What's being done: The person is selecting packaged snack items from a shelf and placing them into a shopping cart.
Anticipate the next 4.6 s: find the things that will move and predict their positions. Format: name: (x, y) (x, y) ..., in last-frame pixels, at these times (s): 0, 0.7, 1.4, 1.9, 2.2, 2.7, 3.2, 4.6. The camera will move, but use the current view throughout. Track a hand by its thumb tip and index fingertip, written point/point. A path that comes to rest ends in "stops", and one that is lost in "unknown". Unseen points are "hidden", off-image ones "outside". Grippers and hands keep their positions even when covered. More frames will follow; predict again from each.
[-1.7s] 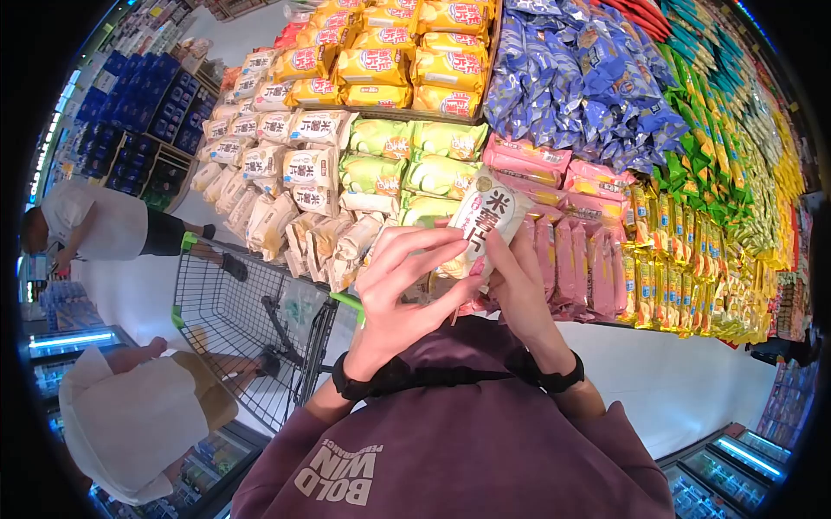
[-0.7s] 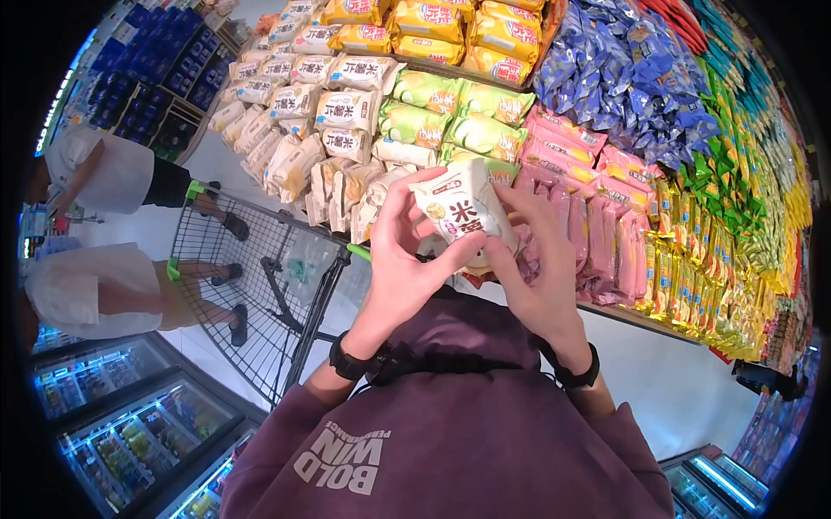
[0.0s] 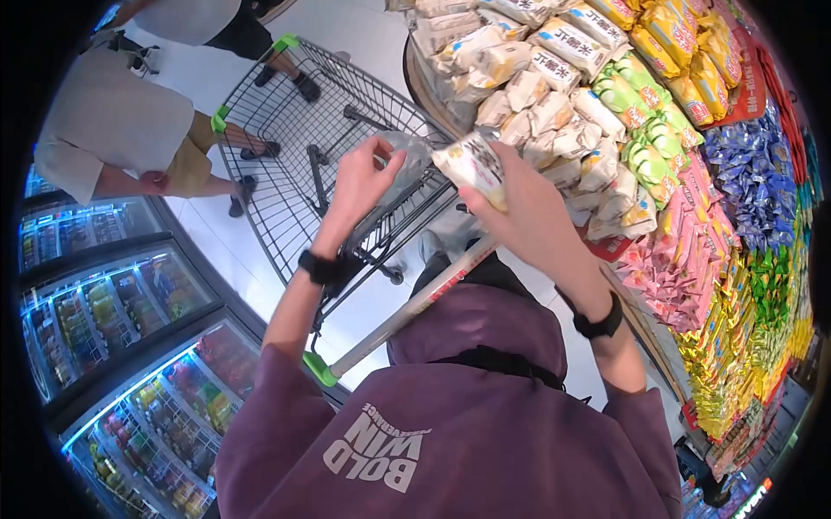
white rice chip packet: (473, 169) (383, 170) (381, 171) (381, 171) (383, 169) (386, 166) (394, 173) (388, 176)
clear plastic bag: (400, 162) (377, 170) (359, 170) (379, 161) (378, 159) (392, 157) (386, 163) (381, 164)
left hand: (405, 156)/(389, 153) (363, 165)/(366, 169) (339, 149)/(342, 163) (356, 159)/(357, 156) (354, 155)/(361, 156) (363, 134)/(366, 140) (350, 139)/(349, 142) (365, 161)/(358, 155)
right hand: (469, 194)/(495, 149) (392, 178)/(401, 166) (374, 171)/(375, 167) (366, 163)/(372, 169) (364, 160)/(369, 167) (371, 162)/(375, 166) (397, 172)/(400, 168) (381, 157)/(383, 155)

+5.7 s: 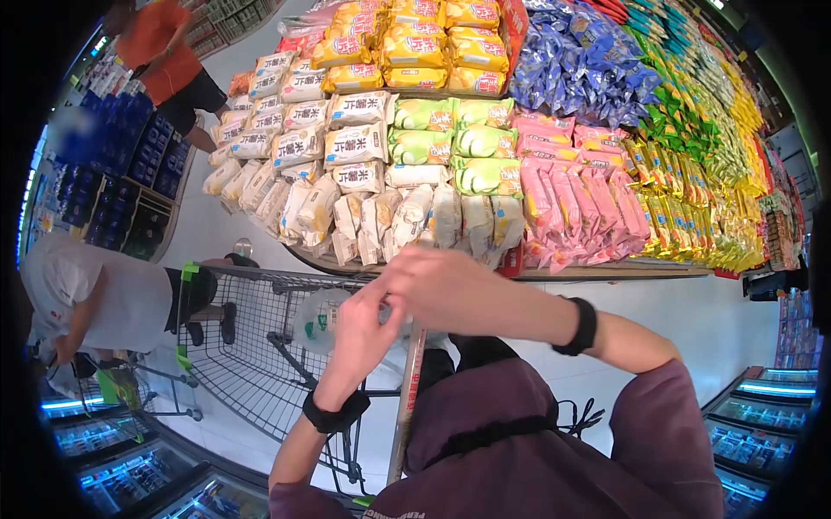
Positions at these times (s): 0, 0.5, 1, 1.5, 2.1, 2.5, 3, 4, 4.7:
green chip packet: (488, 176) (493, 169) (498, 153) (522, 131) (580, 138) (580, 148) (579, 143) (588, 136) (577, 138)
left hand: (399, 300)/(394, 292) (476, 198)/(465, 190) (460, 148)/(448, 134) (526, 141)/(509, 127) (579, 168)/(558, 133) (567, 170)/(556, 127) (576, 151)/(565, 139) (565, 159)/(564, 121) (583, 163)/(554, 131)
right hand: (403, 301)/(390, 289) (507, 189)/(495, 159) (516, 171)/(494, 126) (571, 132)/(569, 81) (590, 159)/(584, 111) (583, 171)/(584, 123) (586, 130)/(571, 119) (589, 169)/(573, 139) (591, 152)/(571, 139)

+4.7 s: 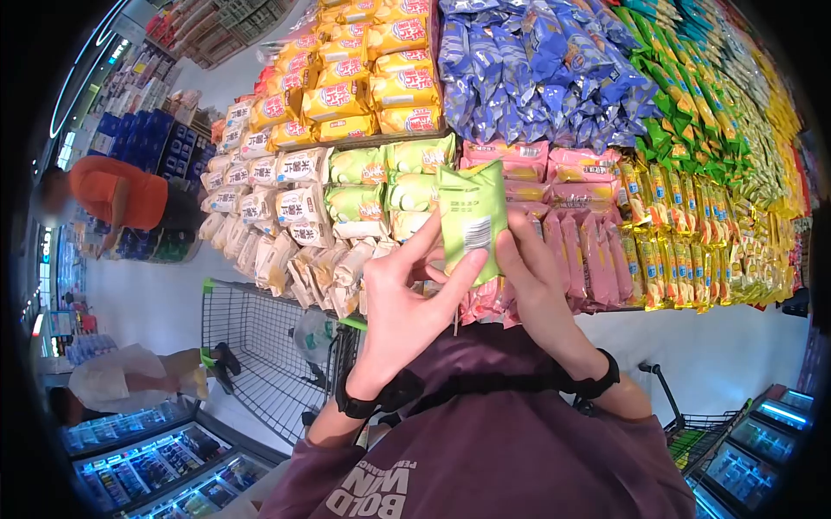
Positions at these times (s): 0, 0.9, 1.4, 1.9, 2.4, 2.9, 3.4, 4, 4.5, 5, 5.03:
green chip packet: (471, 222) (462, 239) (434, 224) (411, 229) (392, 242) (345, 288) (240, 342) (268, 377) (299, 339) (308, 334) (308, 335)
left hand: (477, 256)/(450, 209) (456, 264)/(437, 215) (435, 254)/(422, 195) (382, 223)/(369, 207) (387, 250)/(357, 213) (371, 296)/(348, 257) (260, 341)/(247, 316) (278, 362)/(281, 354) (292, 346)/(279, 342) (297, 337)/(292, 337) (295, 336)/(292, 337)
right hand: (497, 236)/(481, 212) (469, 268)/(474, 214) (455, 288)/(472, 212) (448, 265)/(446, 213) (406, 300)/(419, 220) (393, 310)/(390, 263) (298, 351)/(270, 316) (278, 358)/(261, 363) (313, 341)/(313, 330) (322, 332)/(324, 326) (322, 332)/(323, 326)

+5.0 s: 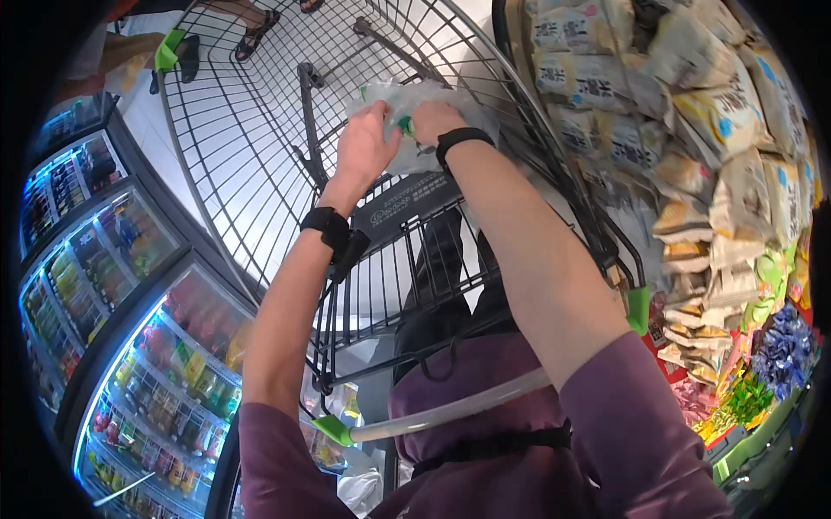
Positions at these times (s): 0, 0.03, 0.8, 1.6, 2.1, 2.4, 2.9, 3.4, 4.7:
green chip packet: (410, 127) (409, 128) hidden hidden hidden (569, 171) stops
clear plastic bag: (413, 123) (410, 125) (405, 124) (395, 112) (407, 108) outside stops
wire shopping cart with green corners: (364, 156) (364, 156) (364, 156) (364, 156) (364, 156) (380, 135) (435, 205) (354, 120) outside
left hand: (400, 123)/(386, 112) (398, 119)/(385, 112) (370, 100)/(384, 110) (392, 127)/(389, 122) (449, 177)/(435, 168) (508, 239)/(510, 205) (517, 281)/(514, 227) (440, 267)/(496, 217) (324, 98)/(415, 54)
right hand: (418, 134)/(423, 125) (417, 134)/(421, 124) (387, 110)/(393, 105) (401, 104)/(402, 98) (439, 154)/(439, 138) (501, 223)/(490, 206) (566, 346)/(578, 331) (531, 373)/(569, 326) (349, 212)/(406, 189)

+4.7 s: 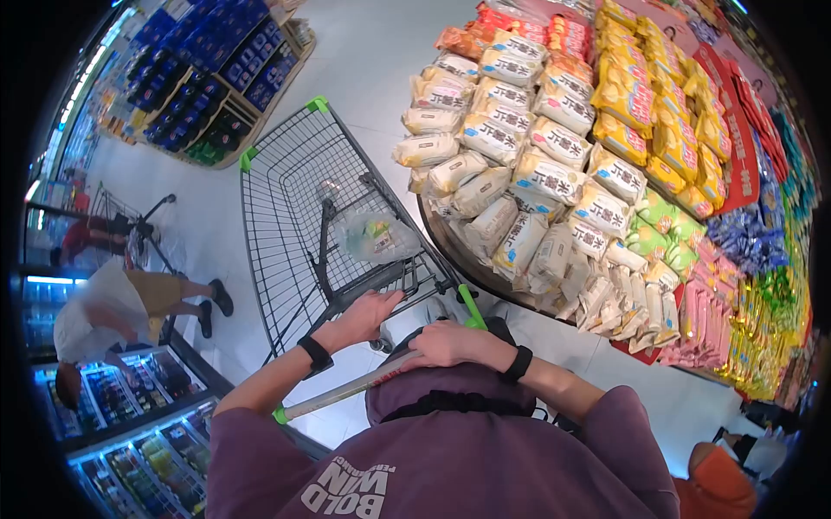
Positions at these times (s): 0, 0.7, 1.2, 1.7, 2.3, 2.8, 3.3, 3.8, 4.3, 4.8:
yellow chip packet: (675, 152) (675, 152) (675, 152) (675, 152) (672, 149) (691, 215) (682, 243) (688, 252) (690, 246) (686, 261)
wire shopping cart with green corners: (331, 240) (349, 213) (344, 214) (356, 217) stops
left hand: (375, 328)/(401, 297) (359, 315)/(392, 293) (382, 287)/(376, 276) (625, 235)/(625, 227) (658, 301)/(670, 288) (682, 224)/(667, 195) (691, 265)/(683, 233) (701, 288)/(693, 239) (698, 292)/(696, 233) (705, 301)/(695, 240)
right hand: (405, 368)/(424, 353) (380, 367)/(398, 357) (400, 363)/(403, 346) (666, 232)/(670, 226) (684, 172)/(690, 141) (709, 243)/(722, 203) (715, 259)/(710, 219) (715, 261)/(713, 223) (720, 261)/(718, 221) (721, 255)/(713, 229)

